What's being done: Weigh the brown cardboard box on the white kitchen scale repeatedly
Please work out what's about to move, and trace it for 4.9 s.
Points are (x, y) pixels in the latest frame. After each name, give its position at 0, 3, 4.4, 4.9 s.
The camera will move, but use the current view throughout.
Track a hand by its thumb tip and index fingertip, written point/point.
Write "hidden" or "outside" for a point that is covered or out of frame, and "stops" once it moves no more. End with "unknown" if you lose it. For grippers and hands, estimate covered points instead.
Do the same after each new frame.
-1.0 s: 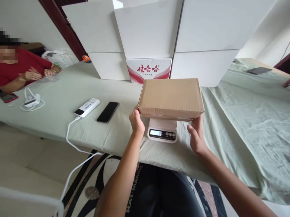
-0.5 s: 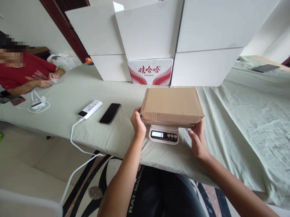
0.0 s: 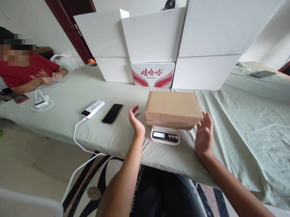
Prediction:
brown cardboard box: (173, 110) (170, 96) stops
left hand: (129, 111)/(137, 107) (143, 97)/(153, 98) (146, 97)/(151, 97) (149, 96)/(154, 100)
right hand: (204, 127)/(204, 113) (189, 102)/(182, 97) unknown

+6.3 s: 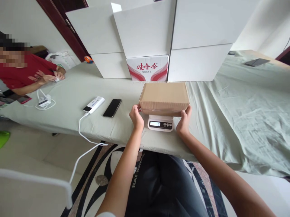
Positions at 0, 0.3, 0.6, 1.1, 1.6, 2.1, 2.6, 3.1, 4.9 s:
left hand: (134, 106)/(141, 105) (133, 106)/(140, 104) (130, 106)/(135, 101) (127, 105)/(134, 104) (126, 104)/(133, 105) (126, 103)/(135, 104) (129, 102)/(138, 104) (130, 102)/(138, 102) (137, 90)/(138, 86)
right hand: (182, 110)/(182, 103) (187, 109)/(184, 103) (199, 106)/(192, 103) (202, 106)/(194, 104) (193, 105)/(192, 103) (190, 105)/(188, 103) (191, 99)/(187, 103) (194, 98)/(186, 101) (191, 89)/(190, 86)

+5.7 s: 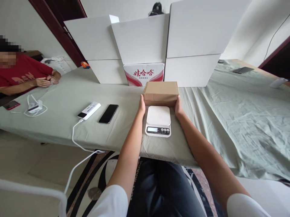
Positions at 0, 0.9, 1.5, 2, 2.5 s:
brown cardboard box: (160, 93) (162, 106) stops
right hand: (179, 94)/(171, 93) (185, 113)/(178, 105) (194, 111)/(189, 103) (200, 111)/(191, 105) (200, 112)/(190, 108)

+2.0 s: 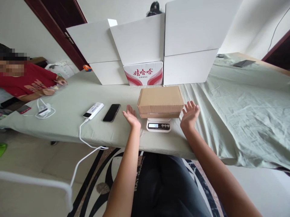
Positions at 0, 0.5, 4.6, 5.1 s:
brown cardboard box: (160, 102) (160, 102) (161, 92) (162, 89)
left hand: (121, 113)/(127, 104) (121, 112)/(127, 104) (138, 94)/(146, 94) (132, 95)/(142, 97)
right hand: (198, 106)/(190, 101) (199, 107)/(189, 104) (179, 93)/(174, 91) (181, 94)/(176, 89)

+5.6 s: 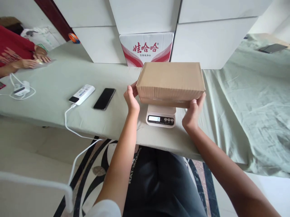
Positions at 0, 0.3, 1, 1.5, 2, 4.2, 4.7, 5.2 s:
brown cardboard box: (170, 84) (170, 87) (167, 88) (167, 88) (167, 88) (167, 75) (167, 76) (167, 72)
left hand: (126, 84)/(139, 80) (126, 87)/(139, 85) (109, 91)/(122, 83) (115, 89)/(120, 84) (114, 89)/(124, 84) (143, 73)/(150, 76) (144, 74)/(149, 78) unknown

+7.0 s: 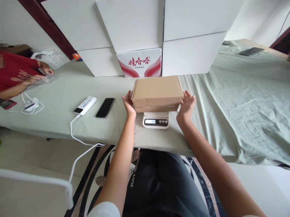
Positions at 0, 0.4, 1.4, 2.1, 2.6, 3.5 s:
left hand: (120, 95)/(131, 90) (118, 95)/(131, 92) (117, 95)/(132, 97) stops
right hand: (195, 96)/(184, 91) (197, 95)/(185, 92) (194, 93)/(181, 94) (194, 92)/(180, 93) (193, 92)/(180, 93) (191, 91)/(174, 91)

